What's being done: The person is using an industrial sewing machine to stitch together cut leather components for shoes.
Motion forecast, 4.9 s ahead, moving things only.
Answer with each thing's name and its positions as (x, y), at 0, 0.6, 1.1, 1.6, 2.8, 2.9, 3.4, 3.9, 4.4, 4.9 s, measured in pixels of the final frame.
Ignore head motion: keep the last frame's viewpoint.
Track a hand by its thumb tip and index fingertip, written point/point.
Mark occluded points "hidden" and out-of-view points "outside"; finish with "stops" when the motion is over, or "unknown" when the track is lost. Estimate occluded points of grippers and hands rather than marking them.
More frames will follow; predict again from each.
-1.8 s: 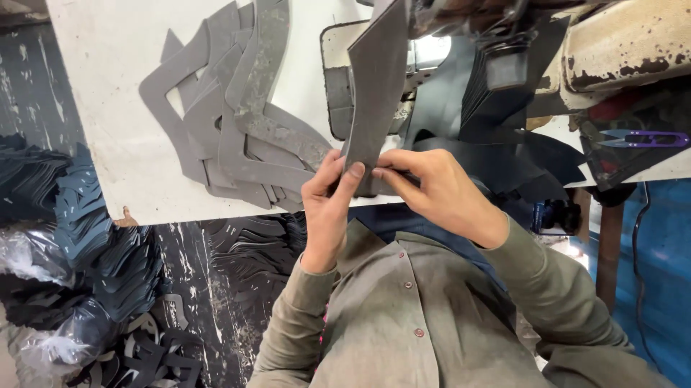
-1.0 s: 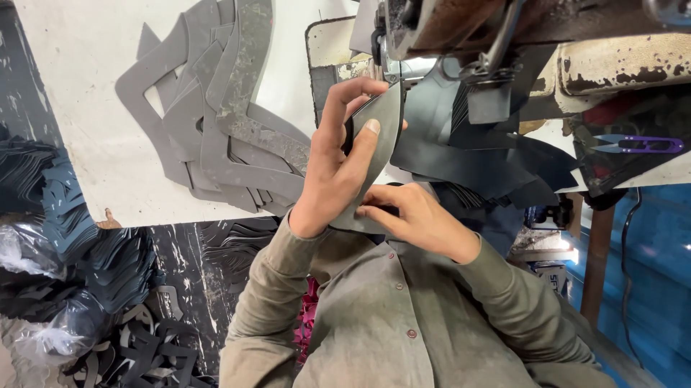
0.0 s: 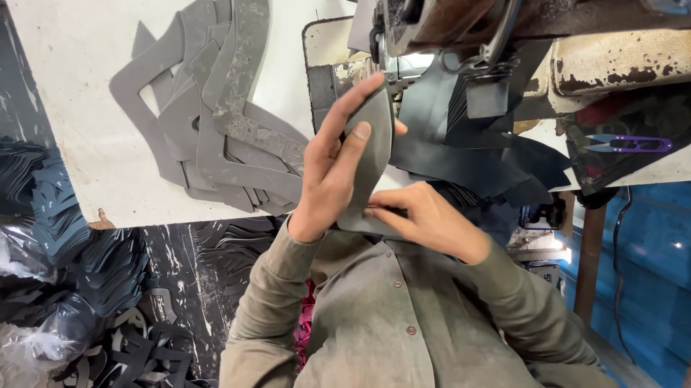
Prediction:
grey leather piece with black backing: (367, 172) (360, 161) (363, 164) (382, 126) (408, 108) (407, 114) (380, 103) (377, 94) (363, 42) (325, 38)
left hand: (364, 125)/(374, 79) (363, 81)/(364, 63) (375, 83)/(368, 54) (392, 151)/(369, 110) (378, 82)/(360, 39) (377, 75)/(364, 28) (368, 98)/(362, 59) (369, 118)/(360, 71) (371, 63)/(359, 25) (339, 8)/outside
right hand: (372, 217)/(374, 213) (363, 198)/(357, 198) (384, 183)/(380, 176) (412, 130)/(413, 121) (423, 108)/(428, 96) (419, 111)/(425, 108) (398, 133)/(392, 134) (398, 120)/(390, 118) (399, 92)/(403, 89) (426, 111)/(413, 123)

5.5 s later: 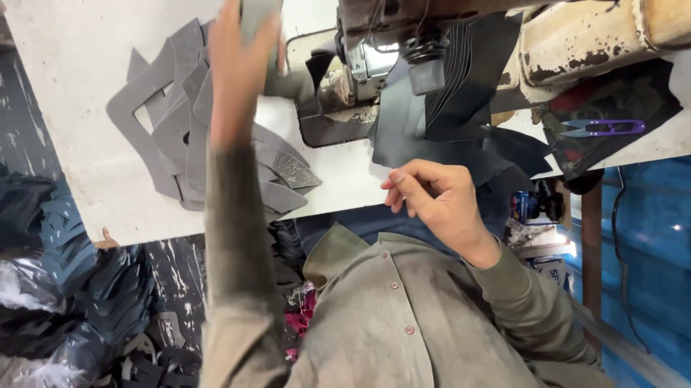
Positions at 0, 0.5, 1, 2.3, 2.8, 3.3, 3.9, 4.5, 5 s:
grey leather piece with black backing: (270, 54) (351, 157) (281, 166) (314, 93) (338, 110) (328, 114) (319, 28) (300, 79) (300, 79)
speckled grey leather piece: (289, 167) (289, 167) (289, 167) (289, 167) (289, 167) (289, 167) (289, 167) (233, 136) (339, 146)
black leather piece: hidden hidden hidden hidden hidden hidden (413, 140) (396, 149) (336, 202)
left hand: (276, 15)/(274, 7) (338, 211)/(344, 187) (297, 170)/(311, 157) (340, 113)/(309, 81) (337, 77)/(340, 52) (333, 50)/(338, 34) (313, 76)/(328, 44) (230, 149)/(211, 141) (313, 205)/(316, 186)
right hand: (397, 174)/(388, 188) (352, 208)/(357, 194) (348, 238)/(350, 217) (383, 137)/(386, 134) (363, 126)/(365, 129) (368, 124)/(377, 123) (419, 155)/(442, 142) (417, 164)/(413, 152) (349, 198)/(350, 188)

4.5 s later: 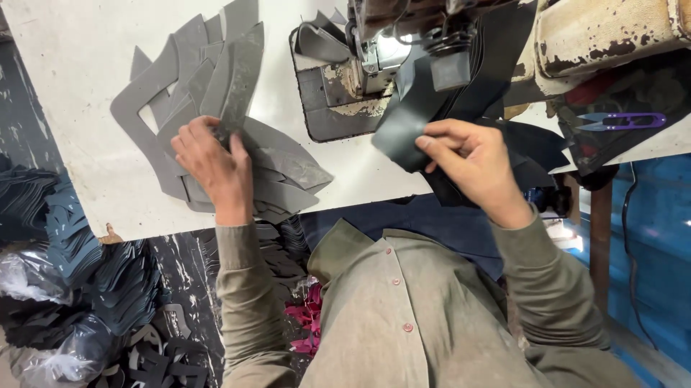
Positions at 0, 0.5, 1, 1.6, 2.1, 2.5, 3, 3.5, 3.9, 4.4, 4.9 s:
speckled grey leather piece: (235, 119) (343, 127) (328, 131) (355, 184) (356, 157) (342, 158) (344, 158) (349, 156) (360, 147) (362, 113) (379, 115)
black leather piece: (402, 129) (342, 182) (355, 162) (347, 239) (375, 146) hidden hidden hidden hidden hidden hidden
left hand: (234, 131)/(214, 123) (318, 185)/(321, 166) (331, 183)/(335, 178) (328, 123)/(348, 103) (345, 122)/(347, 95) (337, 110)/(340, 80) (349, 98)/(336, 56) (353, 105)/(336, 61) (352, 110)/(332, 74) (358, 126)/(336, 93) (333, 73)/(332, 46)
right hand: (423, 144)/(418, 132) (355, 177)/(356, 167) (352, 188)/(346, 181) (386, 225)/(387, 223) (356, 212)/(362, 209) (345, 212)/(344, 212) (357, 191)/(356, 187) (367, 188)/(362, 181) (378, 158)/(376, 153) (390, 108)/(402, 98) (394, 118)/(403, 105)

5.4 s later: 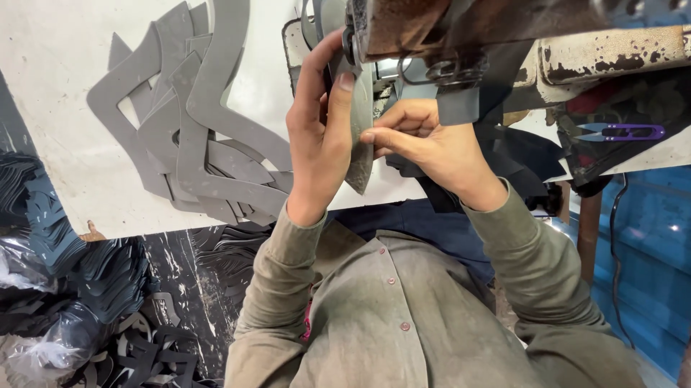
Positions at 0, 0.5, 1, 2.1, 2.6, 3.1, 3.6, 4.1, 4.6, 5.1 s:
speckled grey leather piece: (360, 113) (347, 101) (336, 36) (336, 14) (336, 14) hidden hidden hidden hidden hidden
plain grey V-shaped leather piece: (203, 108) (203, 108) (203, 108) (203, 108) (272, 122) (329, 138) (348, 203) (341, 164) stops
black leather piece: hidden hidden hidden (429, 117) (456, 122) (305, 136) (341, 251) hidden hidden hidden
left hand: (345, 77)/(338, 39) (348, 116)/(336, 72) (343, 48)/(330, 20) (212, 100)/(209, 95) (270, 110)/(260, 91) (317, 175)/(320, 170) (329, 145)/(362, 126) (343, 96)/(347, 78) (344, 77)/(337, 50) (353, 109)/(341, 53)
right hand: (375, 133)/(371, 134) (375, 124)/(369, 123) (383, 88)/(374, 86) (421, 142)/(453, 119) (470, 133)/(476, 131) (340, 194)/(332, 178) (380, 236)/(381, 229) (347, 216)/(349, 210) (353, 201)/(353, 195) (356, 196)/(353, 187)

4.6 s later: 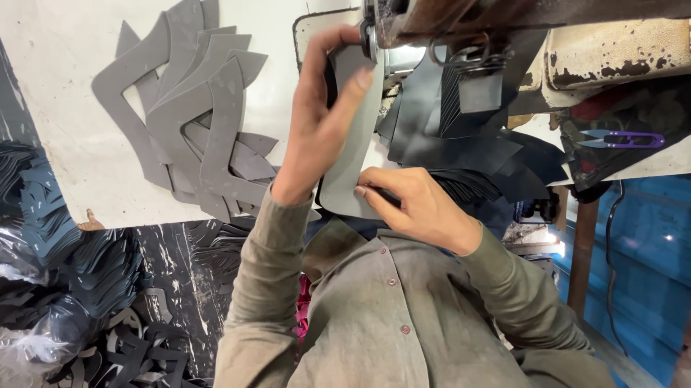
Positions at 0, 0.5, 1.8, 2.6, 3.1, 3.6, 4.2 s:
plain grey V-shaped leather piece: (351, 151) (356, 151) (380, 94) (372, 105) (365, 78) (345, 27) (345, 27)
plain grey V-shaped leather piece: (214, 178) (214, 178) (214, 178) (214, 178) (214, 178) (214, 178) (257, 157)
black leather piece: hidden hidden hidden hidden hidden (433, 129) (395, 135)
left hand: (359, 71)/(354, 44) (368, 103)/(358, 46) (372, 99)/(350, 62) (364, 86)/(354, 48) (365, 85)/(358, 56) (334, 71)/(314, 25) (251, 153)/(245, 147)
right hand: (362, 194)/(362, 189) (366, 190)/(363, 181) (419, 85)/(435, 66) (388, 132)/(379, 134) (391, 106)/(380, 107) (440, 132)/(454, 121) (404, 156)/(404, 157)

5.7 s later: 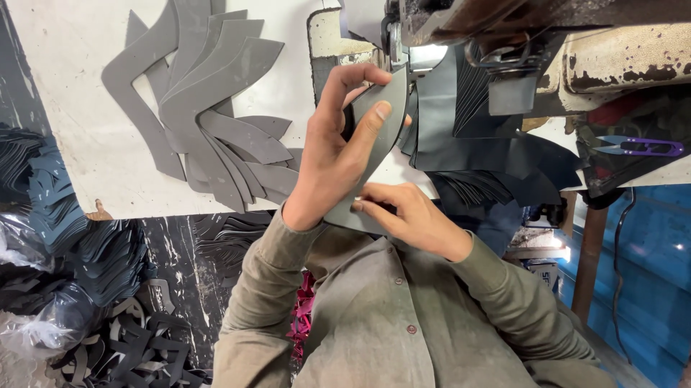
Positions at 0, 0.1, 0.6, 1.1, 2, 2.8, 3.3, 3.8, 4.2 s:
plain grey V-shaped leather piece: (378, 145) (373, 146) (371, 142) (375, 144) (397, 102) (388, 91) (378, 82) (366, 15) outside
left hand: (385, 107)/(380, 86) (384, 102)/(382, 74) (376, 55)/(373, 33) (386, 90)/(374, 36) (394, 114)/(372, 72) (391, 83)/(373, 35) (374, 96)/(368, 54) (379, 24)/(376, 2) (274, 49)/(266, 1)
right hand: (358, 209)/(357, 204) (356, 204)/(356, 201) (380, 183)/(374, 175) (389, 177)/(383, 173) (429, 95)/(435, 83) (404, 127)/(396, 127) (401, 109)/(391, 111) (418, 84)/(406, 84) (448, 75)/(460, 40)

